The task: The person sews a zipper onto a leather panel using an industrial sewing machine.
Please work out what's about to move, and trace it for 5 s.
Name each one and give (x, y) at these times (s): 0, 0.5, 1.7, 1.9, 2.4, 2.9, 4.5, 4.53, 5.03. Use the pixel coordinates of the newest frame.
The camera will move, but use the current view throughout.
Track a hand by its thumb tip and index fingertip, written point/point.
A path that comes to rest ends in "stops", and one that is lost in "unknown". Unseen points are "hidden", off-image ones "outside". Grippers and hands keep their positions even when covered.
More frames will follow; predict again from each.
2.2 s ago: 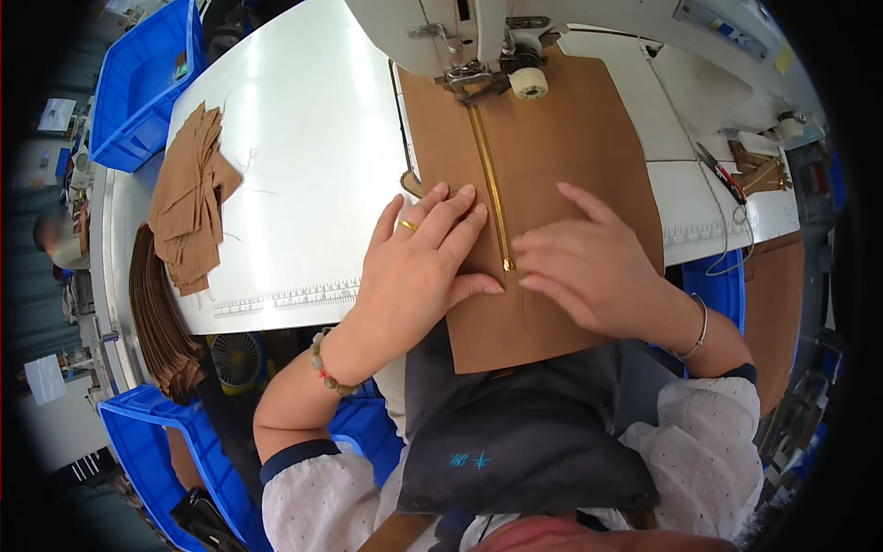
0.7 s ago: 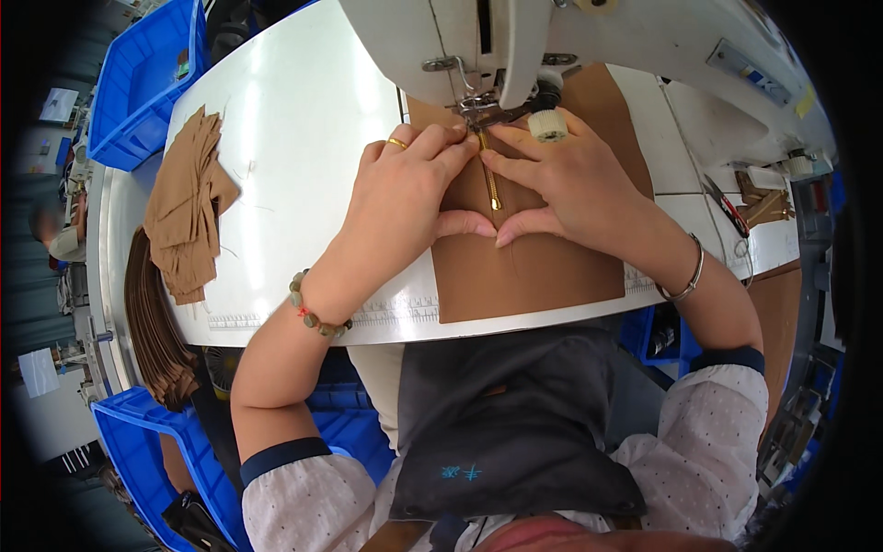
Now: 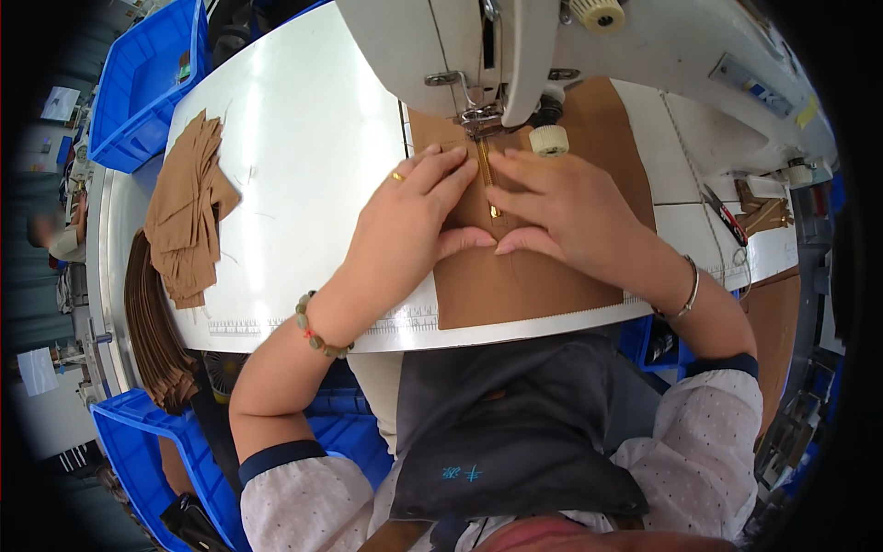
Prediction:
brown leather panel with gold zipper: (527, 179) (527, 178) (509, 141) (505, 142) (482, 124) (501, 144) (520, 137) stops
left hand: (484, 247)/(468, 167) (487, 283)/(481, 215) (434, 185)/(467, 151) (417, 166)/(452, 134) (471, 185)/(466, 176) (457, 193)/(447, 200) (488, 228)/(476, 160) (488, 225)/(475, 159) (487, 213)/(470, 148)
right hand: (504, 254)/(498, 186) (513, 262)/(508, 212) (514, 257)/(494, 215) (522, 230)/(494, 204) (540, 154)/(536, 142) (527, 168)/(508, 151) (501, 196)/(493, 156) (500, 194)/(492, 154) (498, 184)/(490, 145)

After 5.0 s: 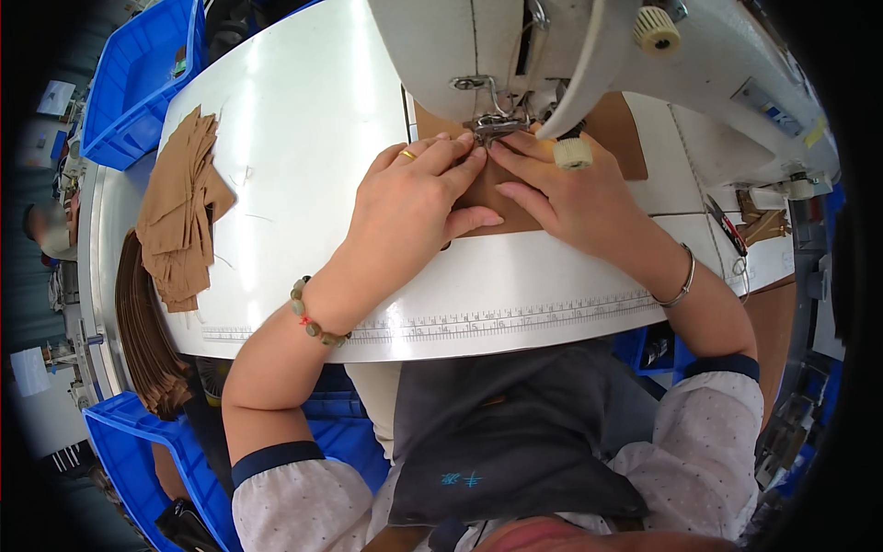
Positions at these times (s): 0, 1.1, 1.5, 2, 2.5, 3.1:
brown leather panel with gold zipper: (524, 141) (534, 149) (573, 198) (567, 206) (567, 204) (562, 197)
left hand: (492, 220)/(477, 153) (479, 206)/(470, 150) (473, 217)/(467, 162) (493, 249)/(474, 169) (490, 242)/(467, 162) (486, 237)/(464, 157)
right hand: (504, 190)/(497, 150) (533, 191)/(535, 169) (502, 274)/(491, 233) (512, 236)/(505, 178) (503, 228)/(502, 169) (504, 224)/(503, 169)

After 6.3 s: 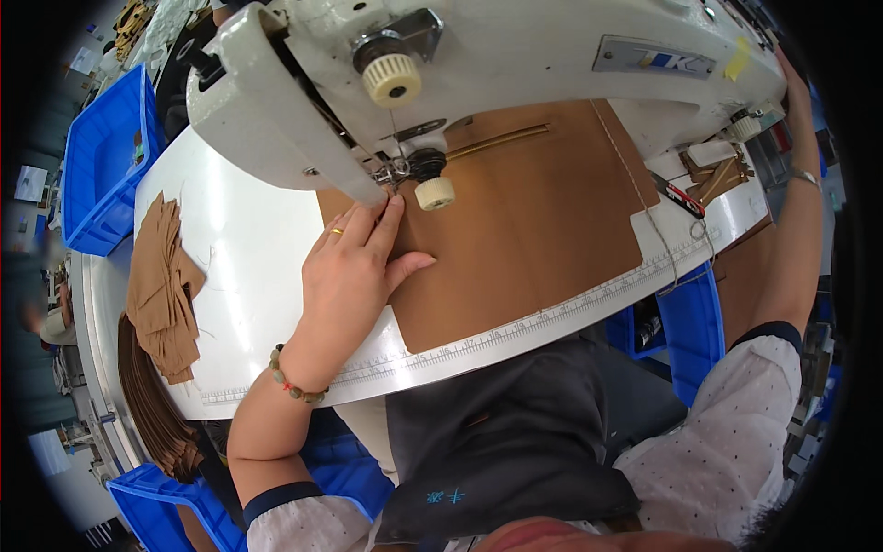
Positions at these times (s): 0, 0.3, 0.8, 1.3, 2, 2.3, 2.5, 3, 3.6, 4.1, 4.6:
brown leather panel with gold zipper: (504, 221) (503, 216) (500, 217) (498, 217) (496, 202) (507, 186) (509, 181) (499, 176) (500, 283) (506, 300) (505, 295)
red and black thread snips: (677, 196) (677, 196) (677, 196) (677, 196) (677, 196) (677, 196) (677, 196) (677, 196) (665, 183) (639, 204) (464, 191)
left hand: (426, 261)/(394, 201) (428, 259)/(395, 201) (429, 257)/(396, 199) (432, 258)/(404, 200) (430, 250)/(401, 191) (429, 245)/(404, 196) (417, 235)/(418, 181) (442, 325)/(441, 260) (405, 384)/(437, 358) (485, 442)/(457, 366) (483, 405)/(464, 359)

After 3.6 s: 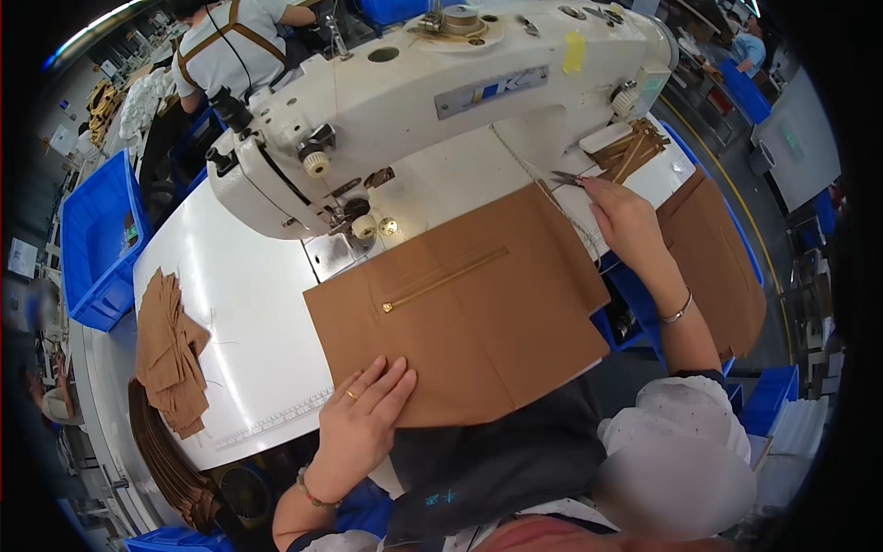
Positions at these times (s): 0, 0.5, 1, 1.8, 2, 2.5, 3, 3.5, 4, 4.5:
brown leather panel with gold zipper: (462, 310) (470, 319) (471, 311) (463, 316) (452, 321) (701, 230) stops
red and black thread snips: (579, 182) (551, 206) (407, 236) (545, 174) (605, 191) stops
brown rectangular fabric piece: hidden hidden hidden hidden hidden hidden hidden hidden (157, 345) (168, 329)
gold zipper on brown tape: hidden hidden hidden hidden hidden hidden hidden hidden (642, 141) (513, 269)
left hand: (388, 402)/(410, 373) (470, 442)/(429, 379) (462, 410)/(435, 372) (427, 403)/(416, 381) (414, 398)/(404, 379) (381, 404)/(370, 381) outside/(628, 540) (480, 469)/(528, 428) (192, 351)/(187, 344) (153, 323)/(159, 335)
right hand: (593, 201)/(586, 183) (553, 209)/(547, 196) (420, 243)/(421, 231) (534, 191)/(529, 174) (446, 232)/(462, 212) (767, 186)/(776, 204) (661, 172)/(656, 163) (653, 155)/(640, 142) (663, 124)/(655, 104) (500, 255)/(483, 241)

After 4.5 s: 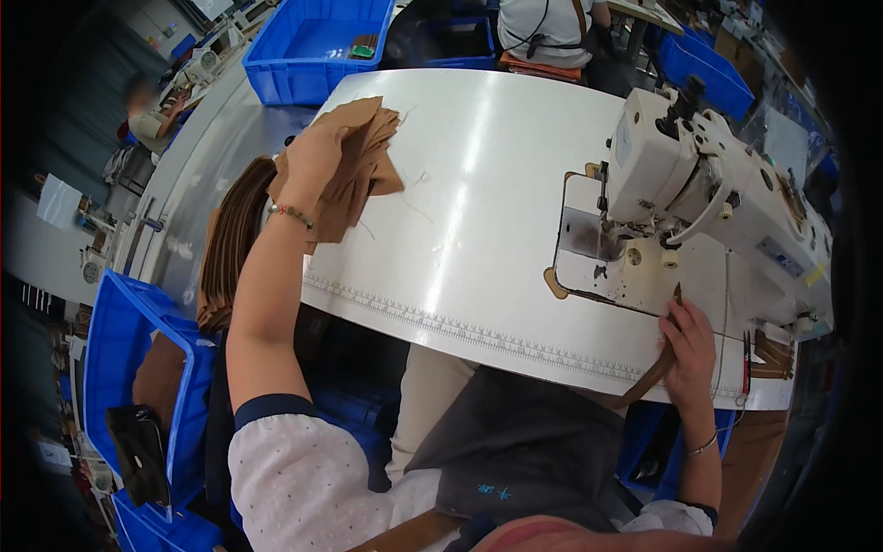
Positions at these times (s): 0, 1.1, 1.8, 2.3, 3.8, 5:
brown rectangular fabric piece: (345, 145) (594, 330) (596, 325) (593, 327) (609, 325) (609, 321)
gold zipper on brown tape: (665, 359) (630, 330) (624, 334) (621, 333) (626, 329) (643, 319)
left hand: (336, 129)/(331, 143) (552, 271)/(550, 263) (568, 255)/(573, 235) (565, 287)/(585, 264) (582, 291)/(597, 248) (576, 326)/(591, 275)
right hand: (665, 341)/(666, 321) (626, 305)/(607, 295) (618, 297)/(593, 274) (622, 308)/(595, 274) (629, 281)/(605, 253) (632, 323)/(642, 293)

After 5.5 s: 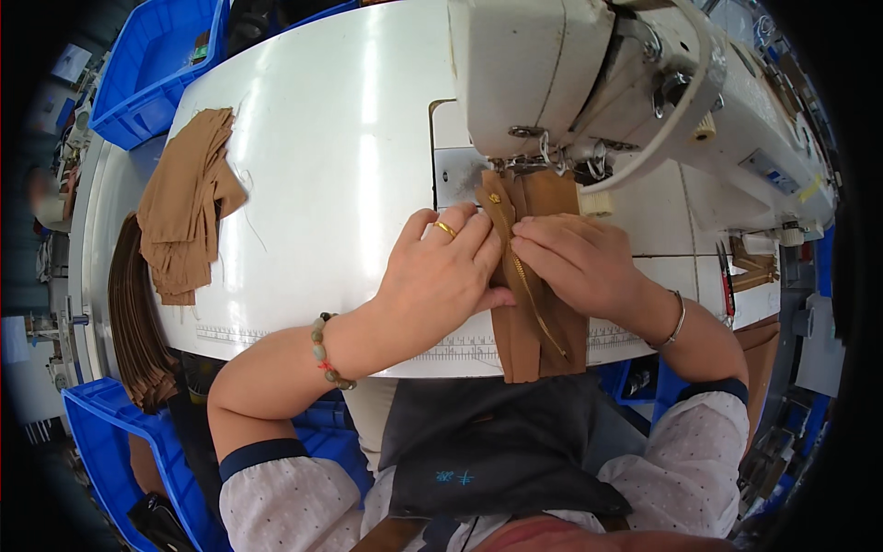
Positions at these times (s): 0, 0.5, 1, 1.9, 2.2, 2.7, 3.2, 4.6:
brown rectangular fabric piece: (538, 279) (538, 279) (537, 280) (536, 281) (542, 286) (544, 275) (545, 269) (551, 264)
left hand: (499, 297)/(492, 228) (498, 298)/(492, 214) (500, 295)/(494, 213) (496, 284)/(489, 202) (497, 291)/(494, 213) (500, 276)/(495, 198) (496, 296)/(520, 246) (494, 338)/(516, 289)
right hand: (533, 268)/(523, 244) (530, 269)/(521, 248) (524, 245)/(511, 214) (521, 251)/(506, 207) (528, 263)/(512, 218) (533, 248)/(513, 202) (544, 283)/(538, 235) (511, 398)/(518, 369)

